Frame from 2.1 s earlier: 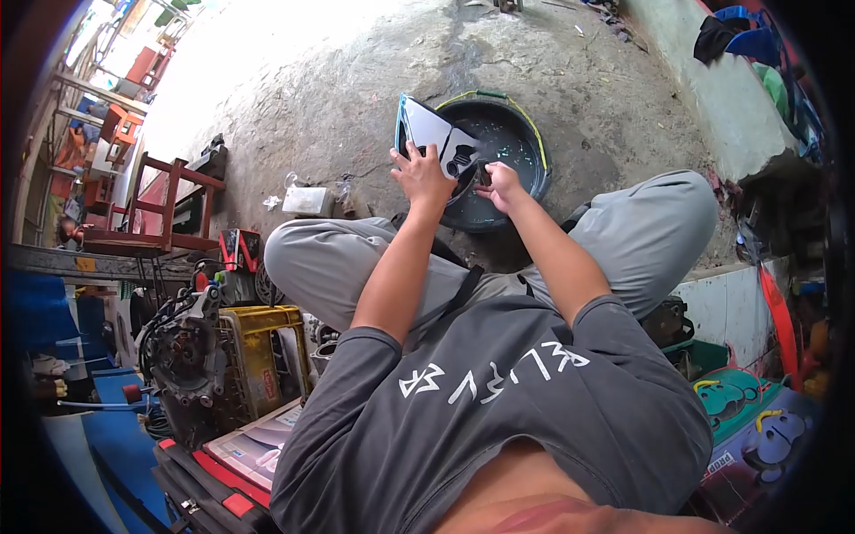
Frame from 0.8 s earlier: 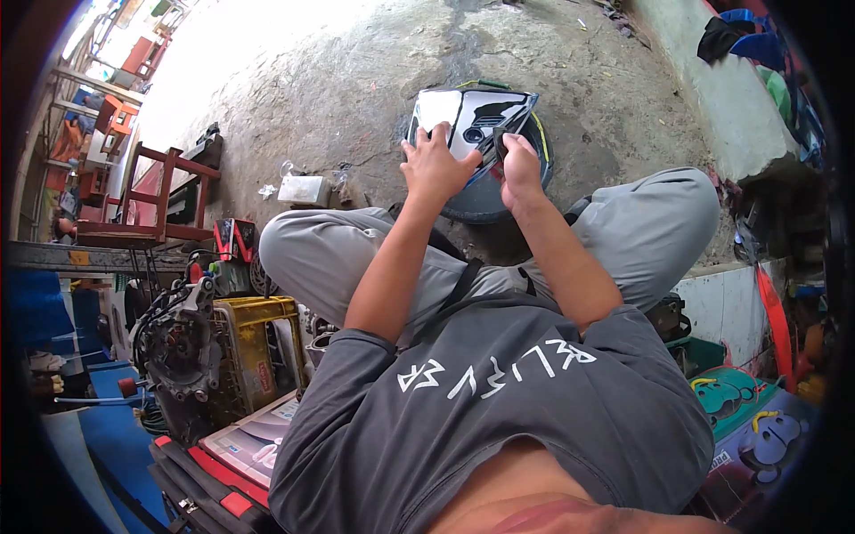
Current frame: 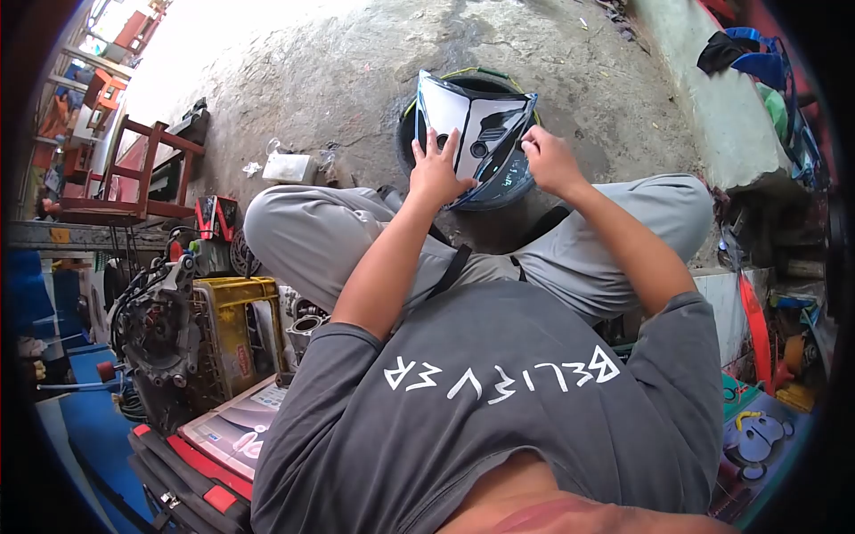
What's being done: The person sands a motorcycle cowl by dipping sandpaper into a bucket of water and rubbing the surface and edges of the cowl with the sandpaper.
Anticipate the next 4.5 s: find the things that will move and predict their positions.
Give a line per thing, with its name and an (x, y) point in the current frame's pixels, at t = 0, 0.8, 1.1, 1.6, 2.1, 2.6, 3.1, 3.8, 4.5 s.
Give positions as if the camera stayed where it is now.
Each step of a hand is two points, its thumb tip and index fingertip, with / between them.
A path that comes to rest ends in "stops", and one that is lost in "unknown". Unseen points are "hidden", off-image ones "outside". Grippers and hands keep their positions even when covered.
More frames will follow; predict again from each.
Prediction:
small dark piece of sandpaper: (522, 142) (483, 176) (481, 177) (488, 169) hidden hidden hidden (505, 158) hidden
left hand: (469, 186)/(454, 128) (454, 197)/(456, 134) stops
right hand: (524, 141)/(525, 142) (491, 188)/(484, 184) (486, 190)/(485, 186) (496, 174)/(491, 170) (516, 159)/(510, 153) (493, 188)/(485, 177) (488, 191)/(488, 184) (502, 162)/(507, 162) (495, 184)/(487, 182)

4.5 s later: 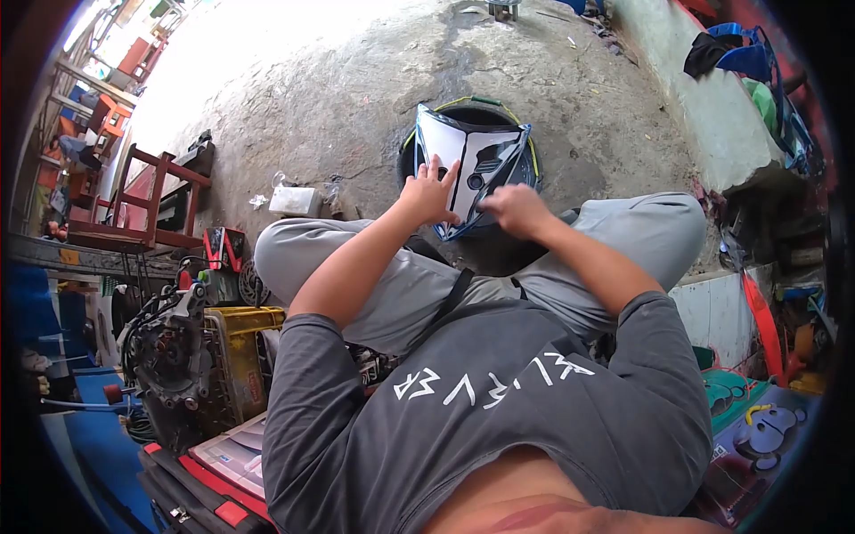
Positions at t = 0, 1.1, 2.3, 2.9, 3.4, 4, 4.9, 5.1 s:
right hand: (492, 209)/(485, 208) (491, 211)/(486, 204) (507, 191)/(500, 183) (504, 192)/(500, 184) (491, 212)/(486, 202) (496, 209)/(486, 202) (502, 195)/(494, 189) (502, 196)/(498, 188)

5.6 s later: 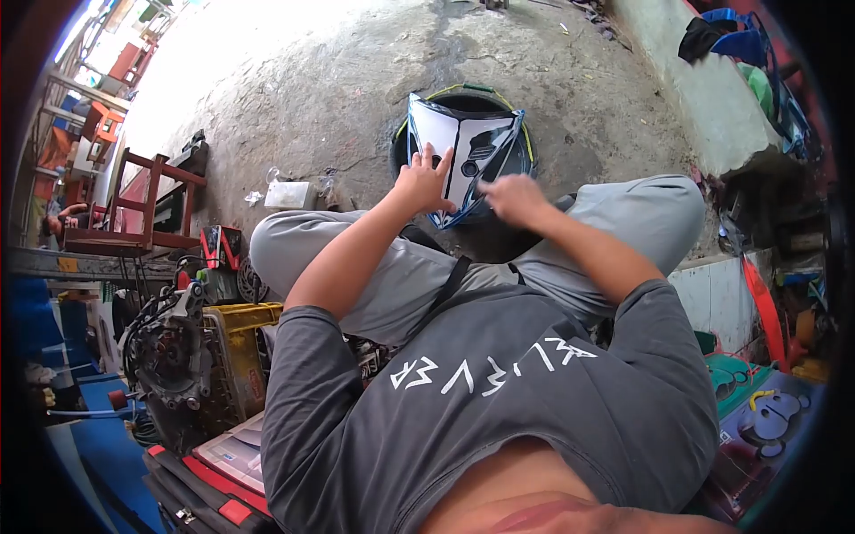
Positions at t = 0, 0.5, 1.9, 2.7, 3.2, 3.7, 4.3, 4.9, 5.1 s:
small dark piece of sandpaper: hidden hidden hidden (479, 186) (483, 181) (494, 168) (491, 171) hidden hidden
right hand: (488, 200)/(482, 188) (484, 207)/(478, 198) (486, 195)/(486, 187) (487, 192)/(489, 189) (491, 186)/(487, 182) (499, 173)/(497, 171) (493, 177)/(490, 173) (491, 182)/(491, 180) (491, 185)/(489, 177)

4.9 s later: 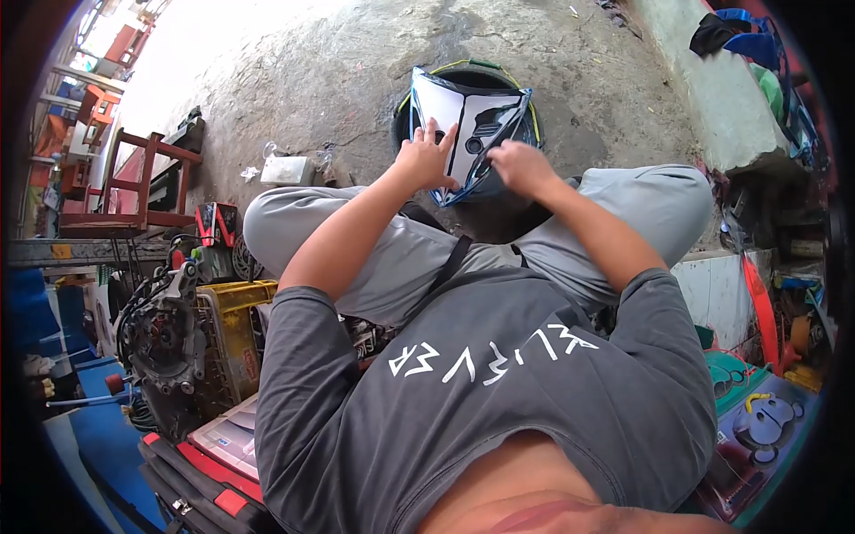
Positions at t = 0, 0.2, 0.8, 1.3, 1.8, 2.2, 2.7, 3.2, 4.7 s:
right hand: (496, 161)/(496, 158) (496, 163)/(494, 155) (499, 165)/(491, 158) (511, 150)/(499, 143) (499, 160)/(491, 157) (501, 155)/(494, 147) (491, 174)/(485, 167) (494, 168)/(490, 163) (490, 184)/(491, 180)

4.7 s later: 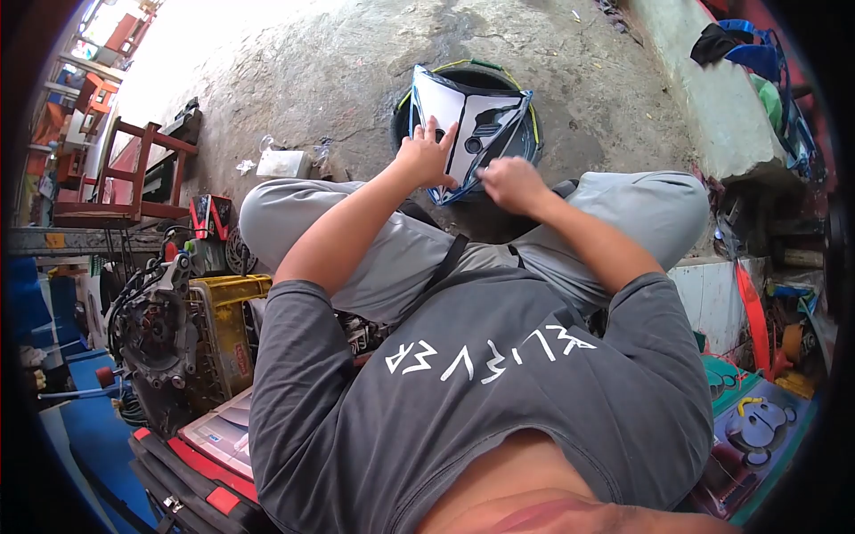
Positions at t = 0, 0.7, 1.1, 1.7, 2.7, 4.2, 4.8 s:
small dark piece of sandpaper: hidden hidden hidden hidden (500, 146) (484, 170) (502, 145)
right hand: (488, 184)/(489, 180) (496, 169)/(496, 166) (503, 160)/(498, 156) (490, 169)/(486, 165) (504, 152)/(497, 146) (493, 171)/(488, 164) (507, 150)/(502, 144)

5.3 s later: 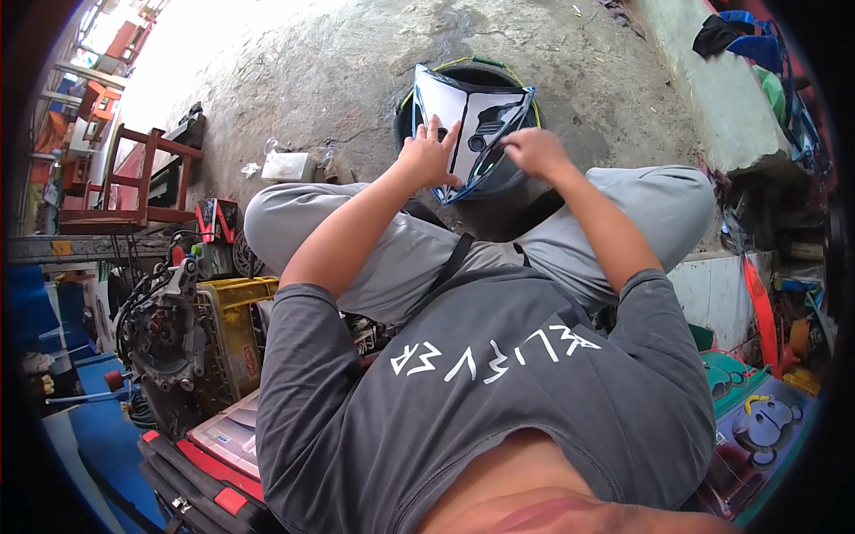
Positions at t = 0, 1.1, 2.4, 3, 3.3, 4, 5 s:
small dark piece of sandpaper: hidden hidden hidden hidden hidden (509, 139) (486, 166)
right hand: (509, 151)/(505, 145) (499, 170)/(493, 166) (491, 173)/(491, 170) (514, 139)/(512, 136) (495, 167)/(493, 164) (507, 147)/(508, 143) (490, 170)/(494, 166)

